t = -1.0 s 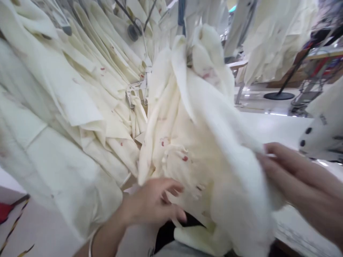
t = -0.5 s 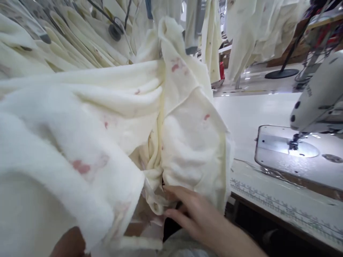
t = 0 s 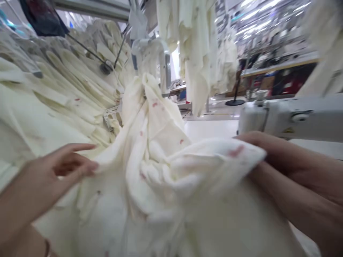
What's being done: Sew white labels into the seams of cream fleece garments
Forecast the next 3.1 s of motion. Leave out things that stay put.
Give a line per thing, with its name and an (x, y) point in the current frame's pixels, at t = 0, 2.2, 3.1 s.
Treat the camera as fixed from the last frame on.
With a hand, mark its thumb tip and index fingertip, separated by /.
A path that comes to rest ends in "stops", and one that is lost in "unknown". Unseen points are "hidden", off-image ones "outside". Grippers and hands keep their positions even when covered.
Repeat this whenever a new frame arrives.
cream fleece garment with pink print: (166, 175) (195, 146) (199, 154)
left hand: (103, 157)/(99, 147) (229, 170)/(224, 174) (256, 186)/(256, 181)
right hand: (239, 154)/(222, 151) (278, 208)/(264, 196) (275, 188)/(283, 191)

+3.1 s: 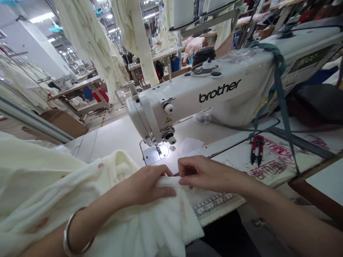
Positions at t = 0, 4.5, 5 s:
cream fleece garment with pink print: (110, 203) (106, 177) (104, 180)
left hand: (174, 190)/(171, 180) (154, 149)/(156, 148) unknown
right hand: (183, 182)/(187, 182) (171, 169)/(162, 171) (164, 173)/(159, 169)

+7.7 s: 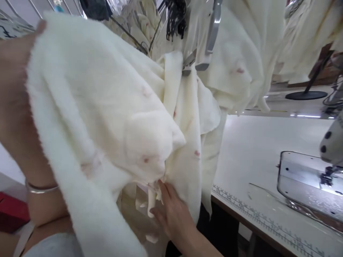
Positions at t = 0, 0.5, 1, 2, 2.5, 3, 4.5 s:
cream fleece garment with pink print: (129, 128) (128, 129) (230, 166) (219, 163) (217, 155) (235, 156) (242, 154)
right hand: (157, 206)/(157, 182) (157, 181)/(158, 178) (338, 141)/(308, 149) unknown

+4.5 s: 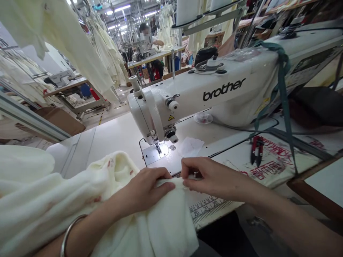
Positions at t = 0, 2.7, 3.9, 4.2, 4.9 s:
cream fleece garment with pink print: (110, 203) (86, 195) (71, 197) (71, 197) (80, 191)
left hand: (174, 184)/(171, 186) (151, 151)/(153, 150) (143, 165)/(142, 162) (141, 167)/(143, 158) (143, 171)/(148, 169)
right hand: (186, 181)/(186, 181) (168, 145)/(166, 148) (140, 147)/(141, 152) (152, 145)/(156, 151) (157, 147)/(159, 152)

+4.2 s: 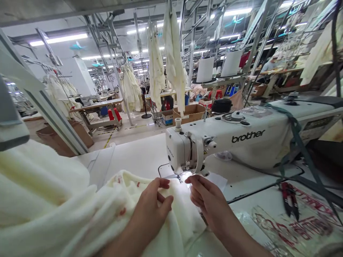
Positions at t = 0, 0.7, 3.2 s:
cream fleece garment with pink print: (110, 214) (116, 210) (139, 199)
red and black thread snips: (289, 199) (289, 199) (286, 191)
left hand: (170, 196)/(170, 186) (171, 202)/(175, 200) (197, 206)/(202, 213)
right hand: (187, 174)/(186, 182) (184, 177)/(185, 183) (298, 202)/(265, 187)

